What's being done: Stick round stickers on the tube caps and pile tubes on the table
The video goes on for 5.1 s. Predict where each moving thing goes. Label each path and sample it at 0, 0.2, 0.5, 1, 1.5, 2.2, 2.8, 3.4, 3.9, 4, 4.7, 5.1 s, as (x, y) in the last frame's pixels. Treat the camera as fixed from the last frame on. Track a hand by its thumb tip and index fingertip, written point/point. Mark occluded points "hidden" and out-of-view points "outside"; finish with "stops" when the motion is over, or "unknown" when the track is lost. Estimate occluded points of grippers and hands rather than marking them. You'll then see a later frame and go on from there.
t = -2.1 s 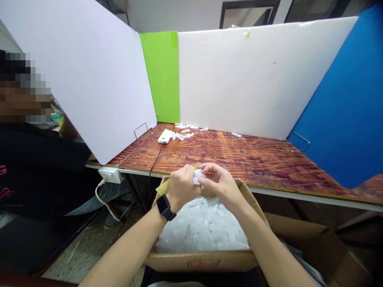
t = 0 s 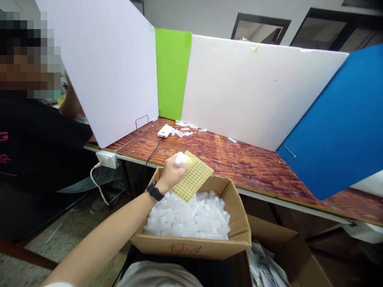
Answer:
yellow sticker sheet: (191, 177) (196, 177) (194, 177) (191, 162) (189, 162) (189, 161) (189, 160) (190, 163) (190, 164) (190, 164) (190, 164) (191, 157)
bunch of white plastic tubes: (181, 159) (182, 158) (175, 158) (167, 158) (168, 160) (168, 161) (169, 163) (170, 162) (173, 160) (173, 160) (182, 162) (188, 171)
left hand: (188, 165)/(185, 164) (191, 165)/(186, 164) (188, 164)/(184, 160) (181, 161)/(179, 158) (182, 163)/(179, 159) (182, 163)/(176, 160) (183, 164)/(177, 162) (183, 164)/(178, 162) (186, 163)/(183, 160) (187, 163)/(183, 160) (188, 163)/(186, 165) (191, 168)/(192, 167)

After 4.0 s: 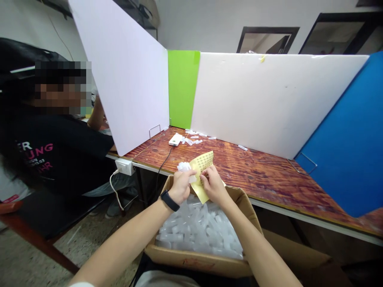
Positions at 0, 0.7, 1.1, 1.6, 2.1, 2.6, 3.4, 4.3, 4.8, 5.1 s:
bunch of white plastic tubes: (185, 168) (194, 170) (200, 179) (201, 180) (202, 178) (188, 165) (181, 167) (183, 168) (182, 166) (198, 175)
left hand: (198, 172)/(195, 168) (199, 172)/(198, 173) (203, 176)/(203, 175) (204, 177)/(204, 175) (203, 175)/(204, 174) (198, 168)/(194, 166) (195, 168)/(189, 167) (197, 172)/(193, 167) (197, 171)/(194, 167) (202, 174)/(201, 177)
right hand: (203, 175)/(202, 178) (210, 169)/(210, 173) (208, 173)/(211, 176) (210, 173)/(212, 177) (208, 171)/(210, 170) (207, 172)/(206, 171) (199, 177)/(197, 178) (203, 179)/(199, 181) (205, 178)/(204, 181) (209, 176)/(210, 181)

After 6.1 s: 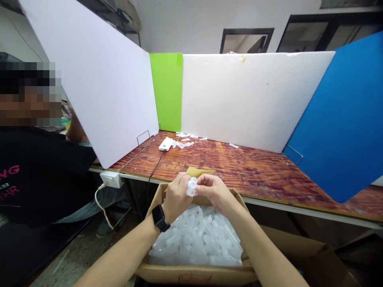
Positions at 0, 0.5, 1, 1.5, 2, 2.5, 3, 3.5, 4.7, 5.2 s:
yellow sticker sheet: (199, 173) (203, 208) (201, 227) (186, 217) (183, 222) (192, 194) (189, 194) (187, 224) (187, 219) (183, 227)
bunch of white plastic tubes: (192, 187) (197, 186) (202, 192) (194, 173) hidden hidden hidden hidden hidden hidden
bunch of white plastic tubes: hidden hidden hidden hidden hidden hidden (220, 203) (224, 202) (211, 187) (191, 191)
left hand: (192, 182)/(192, 185) (202, 188)/(202, 186) (210, 207)/(210, 200) (186, 203)/(192, 202) (182, 198)/(190, 199) (183, 182)/(190, 176) (179, 179)/(184, 177) (196, 204)/(203, 203) (189, 165)/(191, 172) (185, 167)/(191, 183)
right hand: (194, 187)/(197, 185) (190, 188)/(193, 177) (203, 177)/(205, 184) (193, 158)/(196, 165) (204, 171)/(205, 167) (218, 245)/(211, 218) (216, 210)/(216, 203) (221, 203)/(219, 193) (208, 179)/(209, 175) (187, 201)/(187, 192)

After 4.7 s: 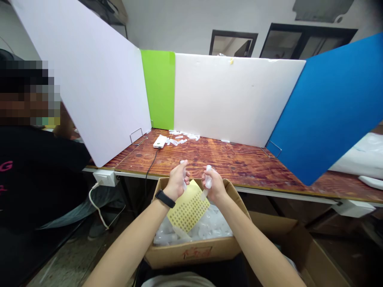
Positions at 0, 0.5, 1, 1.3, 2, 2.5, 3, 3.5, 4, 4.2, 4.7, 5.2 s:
yellow sticker sheet: (188, 207) (185, 215) (189, 209) (190, 212) (189, 209) (192, 213) (189, 208) (188, 214) (188, 214) (188, 213) (187, 208) (203, 197)
bunch of white plastic tubes: (208, 179) (190, 182) (206, 182) (194, 182) (186, 177) (192, 179) (184, 175) (193, 183) (193, 183) (192, 184) (185, 176) (190, 181)
left hand: (187, 159)/(189, 166) (184, 161)/(190, 176) (194, 168)/(193, 172) (199, 171)/(200, 173) (194, 168)/(191, 174) (200, 172)/(199, 173) (194, 174)/(190, 169) (202, 186)/(202, 181) (202, 187)/(204, 181) (202, 186)/(204, 182) (191, 183)/(188, 180) (196, 190)/(196, 183)
right hand: (205, 171)/(205, 168) (187, 191)/(187, 183) (202, 171)/(202, 165) (197, 176)/(196, 167) (216, 166)/(210, 178) (205, 171)/(196, 169) (204, 174)/(204, 180) (192, 200)/(192, 168) (192, 204)/(194, 169) (191, 203)/(191, 173) (199, 191)/(201, 186) (210, 173)/(206, 172)

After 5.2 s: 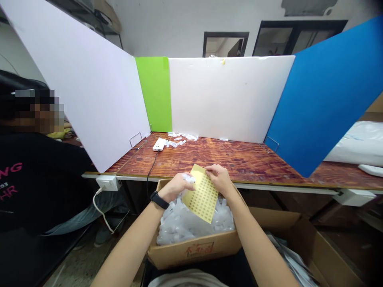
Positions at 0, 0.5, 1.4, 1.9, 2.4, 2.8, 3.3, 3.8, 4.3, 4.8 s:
yellow sticker sheet: (202, 194) (189, 168) (190, 170) (192, 169) (196, 169) (195, 171) (198, 162) (198, 160) stops
bunch of white plastic tubes: (189, 179) (181, 174) (186, 172) (187, 171) (188, 172) (187, 171) (189, 175) (191, 177) stops
left hand: (195, 188)/(195, 181) (191, 176)/(186, 171) (195, 176)/(191, 172) (194, 177)/(192, 172) (193, 177)/(192, 172) (194, 176)/(192, 172) (193, 173)/(191, 174) stops
right hand: (208, 170)/(204, 170) (192, 179)/(190, 177) (196, 177)/(194, 176) (197, 177)/(195, 175) (197, 177)/(197, 179) (197, 177)/(198, 180) (198, 175)/(199, 178) (198, 173)/(199, 177) (198, 172)/(200, 173) (199, 173)/(196, 170)

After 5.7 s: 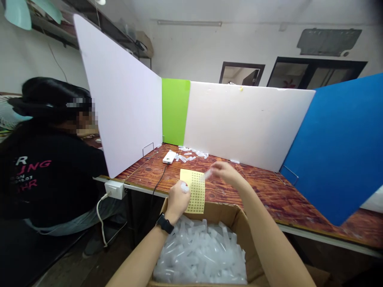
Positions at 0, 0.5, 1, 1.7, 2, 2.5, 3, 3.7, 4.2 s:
yellow sticker sheet: (193, 190) (190, 185) (188, 183) (189, 182) (188, 183) (201, 185) (204, 179) (202, 181) (205, 194)
bunch of white plastic tubes: (184, 188) (179, 188) (179, 192) (181, 193) (181, 193) (188, 191) (198, 200) (197, 201) (185, 190)
single white plastic tube: (207, 175) (218, 166) stops
left hand: (187, 190)/(188, 189) (191, 189)/(185, 186) (192, 191)/(186, 191) (192, 191)/(186, 191) (193, 191)/(187, 191) (197, 192)/(192, 190) (199, 195)/(199, 199) (198, 196)/(200, 199) (196, 190)/(190, 189)
right hand: (211, 174)/(209, 173) (195, 195)/(193, 194) (195, 195)/(191, 196) (197, 195)/(194, 196) (197, 195)/(195, 197) (204, 189)/(203, 192) (201, 194)/(203, 198) (200, 194)/(204, 193) (215, 189)/(210, 188)

